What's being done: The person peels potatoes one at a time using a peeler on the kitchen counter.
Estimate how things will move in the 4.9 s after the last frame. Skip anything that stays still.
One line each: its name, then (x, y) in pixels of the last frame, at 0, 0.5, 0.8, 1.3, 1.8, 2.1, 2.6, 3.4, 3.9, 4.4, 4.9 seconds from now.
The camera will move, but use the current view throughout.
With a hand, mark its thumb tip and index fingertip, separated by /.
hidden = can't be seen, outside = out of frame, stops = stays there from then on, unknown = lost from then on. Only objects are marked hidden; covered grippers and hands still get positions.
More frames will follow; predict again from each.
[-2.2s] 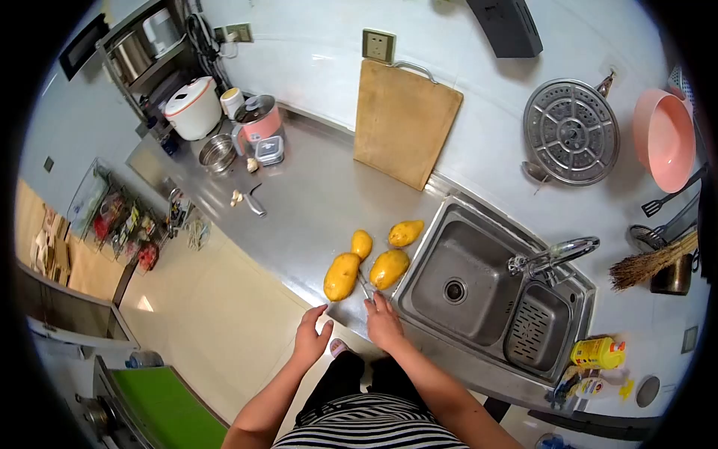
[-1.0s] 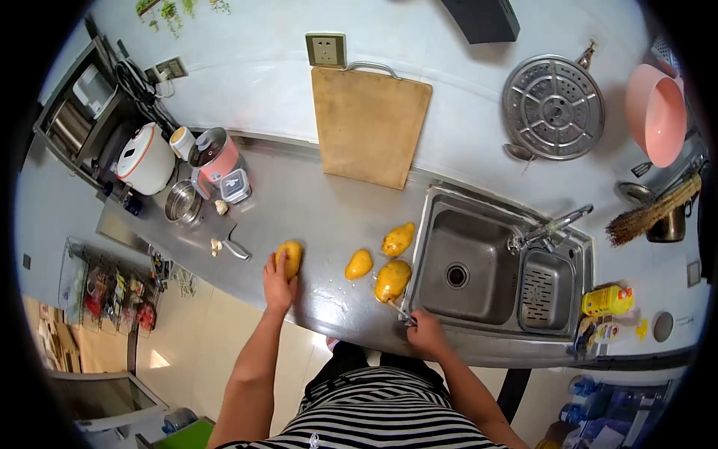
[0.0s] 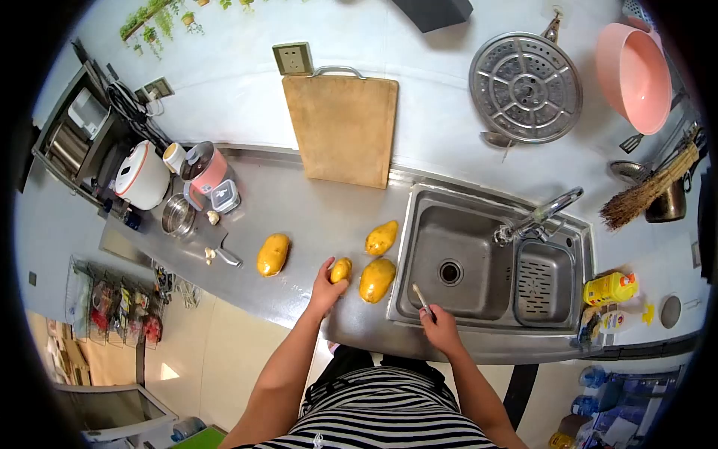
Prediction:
small oval yellow potato: (341, 271) (323, 300) (319, 306) (312, 305) (305, 303) (305, 300) (311, 306) stops
metal vegetable peeler: (424, 302) (359, 293) (331, 308) (320, 300) (313, 293) (312, 290) (309, 298) (334, 282) (331, 282) (323, 288) (321, 292)
left hand: (344, 283)/(337, 258) (337, 311)/(325, 286) (329, 314)/(314, 296) (321, 312)/(307, 297) (314, 310)/(303, 297) (310, 308)/(296, 296) (318, 312)/(303, 301) (319, 312)/(308, 301) (320, 307)/(309, 296) (320, 311)/(309, 296) (321, 313)/(309, 298)
right hand: (423, 314)/(424, 314) (367, 306)/(369, 305) (341, 316)/(347, 313) (329, 307)/(339, 308) (321, 301)/(330, 300) (320, 298)/(330, 299) (319, 305)/(331, 308) (341, 292)/(348, 294) (340, 291)/(347, 293) (330, 298)/(340, 300) (330, 301)/(339, 303)

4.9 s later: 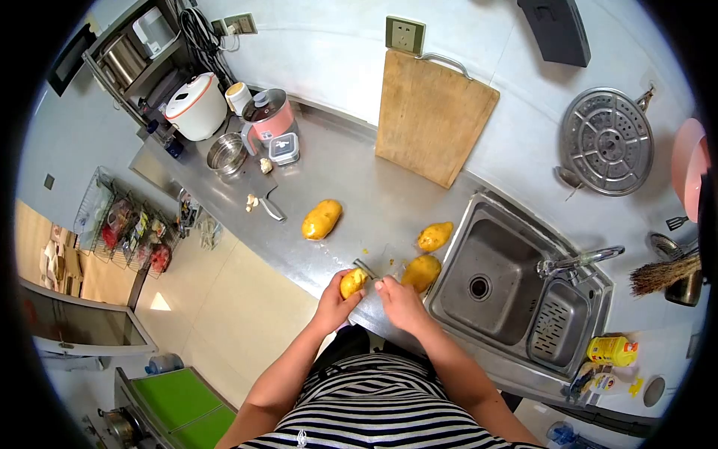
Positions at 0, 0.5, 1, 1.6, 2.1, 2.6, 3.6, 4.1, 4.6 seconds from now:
metal vegetable peeler: (370, 273) (366, 266) (373, 257) (381, 251) (376, 266) (356, 288) (371, 262) (365, 269) (369, 269)
left hand: (364, 294)/(355, 275) (360, 290)/(350, 274) (360, 293)/(348, 273) (349, 289)/(348, 279) (349, 288)/(345, 274) (356, 301)/(347, 279) (348, 296)/(347, 281) (351, 302)/(346, 278) (355, 303)/(347, 277)
right hand: (379, 284)/(384, 288) (373, 278)/(380, 280) (369, 269)/(378, 280) (387, 270)/(392, 267) (385, 286)/(384, 274) (364, 293)/(377, 293) (374, 275)/(381, 279) (375, 277)/(383, 286) (380, 275)/(389, 285)

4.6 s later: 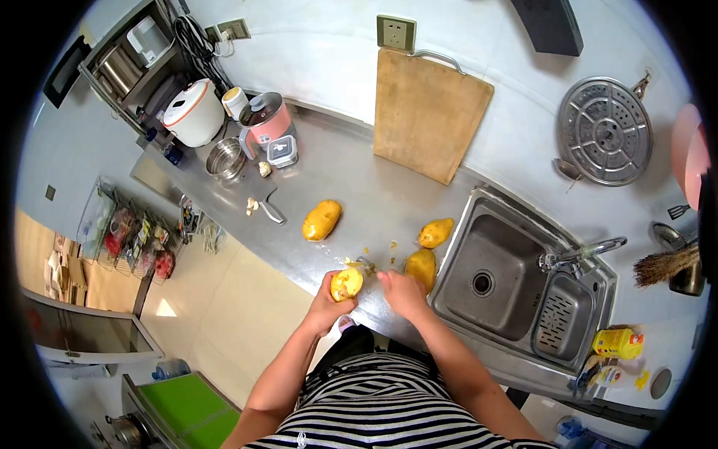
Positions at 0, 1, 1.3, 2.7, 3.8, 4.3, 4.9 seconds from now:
metal vegetable peeler: (369, 268) (366, 269) (359, 276) (355, 280) (377, 261) (350, 278) (356, 275)
left hand: (356, 302)/(347, 276) (331, 278)/(352, 285) (326, 275)/(350, 286) (334, 282)/(346, 285) (336, 287)/(347, 284) (329, 274)/(352, 287) (335, 283)/(351, 283)
right hand: (380, 274)/(390, 283) (374, 279)/(383, 285) (366, 287)/(378, 293) (364, 292)/(374, 296) (379, 267)/(385, 278) (361, 284)/(373, 288) (364, 285)/(374, 290)

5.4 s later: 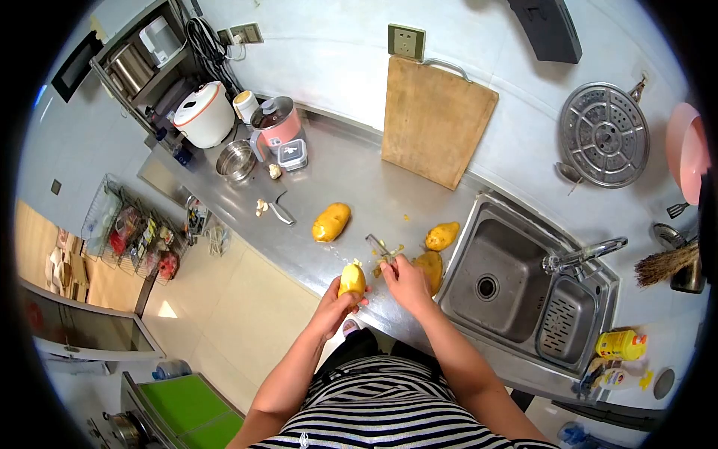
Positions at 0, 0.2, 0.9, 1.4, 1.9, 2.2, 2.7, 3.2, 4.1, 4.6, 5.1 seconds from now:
small oval yellow potato: (352, 284) (351, 284) (353, 284) (356, 284) (349, 284) (346, 282) (348, 289) (341, 284) (349, 270) (356, 276) (346, 273)
metal vegetable peeler: (381, 250) (375, 262) (371, 270) (367, 272) (360, 278) (359, 269) (381, 271) (379, 264) (370, 260) (371, 265) (363, 261)
left hand: (354, 297)/(359, 278) (352, 294)/(355, 279) (353, 290)/(359, 280) (362, 294)/(364, 287) (353, 288)/(358, 282) (350, 284)/(356, 282) (352, 294)/(357, 285) (342, 293)/(348, 281) (346, 271)/(352, 263) (347, 267)/(360, 272) (337, 262)/(351, 271)
right hand: (383, 265)/(396, 270) (385, 272)/(395, 279) (380, 281)/(388, 290) (377, 282)/(388, 286) (372, 286)/(381, 287) (368, 278)/(378, 281) (385, 278)/(393, 289) (382, 270)/(390, 279) (377, 271)/(386, 278) (380, 270)/(391, 276) (370, 271)/(379, 279)

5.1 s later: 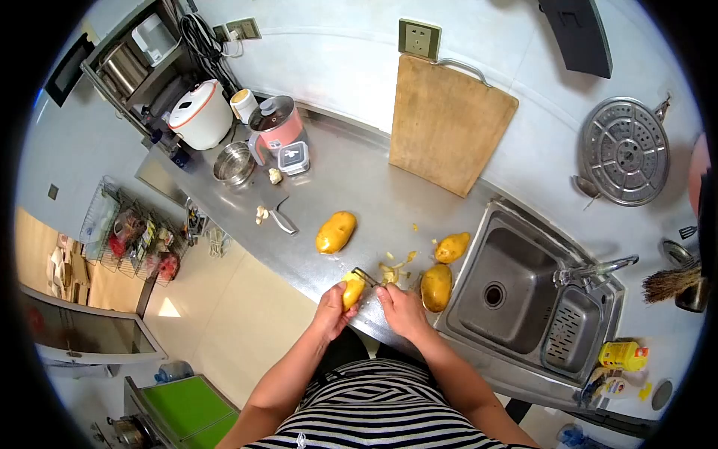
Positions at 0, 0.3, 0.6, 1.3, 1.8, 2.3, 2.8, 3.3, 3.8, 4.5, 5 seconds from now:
small oval yellow potato: (352, 291) (351, 296) (339, 300) (346, 298) (349, 295) (350, 295) (350, 294) (347, 295) (348, 291) (364, 287) (367, 303)
metal vegetable peeler: (370, 280) (380, 268) (365, 283) (356, 277) (363, 281) (367, 278) (361, 277) (363, 276) (372, 263) (401, 257) (384, 255)
left hand: (343, 280)/(357, 288) (340, 291)/(355, 296) (327, 292)/(349, 297) (333, 285)/(356, 291) (335, 283)/(359, 291) (332, 281)/(359, 292) (332, 282)/(358, 290) (325, 281)/(355, 288) (327, 281)/(354, 281) (369, 308)/(357, 272) (364, 313)/(370, 287)
right hand: (378, 291)/(387, 297) (385, 278)/(393, 284) (372, 295)/(380, 300) (365, 289)/(374, 293) (373, 288)/(383, 290) (374, 291)/(384, 295) (371, 288)/(378, 290) (373, 289)/(382, 294) (379, 276)/(385, 282) (381, 283)/(382, 270) (376, 282)/(373, 272)

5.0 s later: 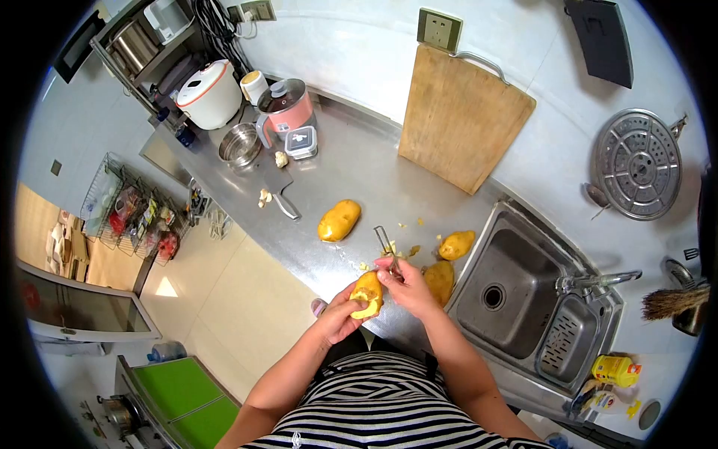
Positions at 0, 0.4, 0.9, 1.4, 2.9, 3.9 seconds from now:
small oval yellow potato: (367, 295) (359, 286) stops
metal vegetable peeler: (388, 247) (372, 294) (372, 276) (366, 277) (384, 252) (377, 259)
left hand: (364, 306)/(371, 279) (370, 309)/(363, 270) (358, 296)/(357, 271) (364, 298)/(356, 272) (361, 298)/(363, 279) (367, 299)/(361, 272)
right hand: (378, 275)/(375, 264) (385, 303)/(397, 305) (380, 277)/(390, 281) (378, 287)/(389, 293) (391, 266)/(401, 270) (385, 270)/(390, 278)

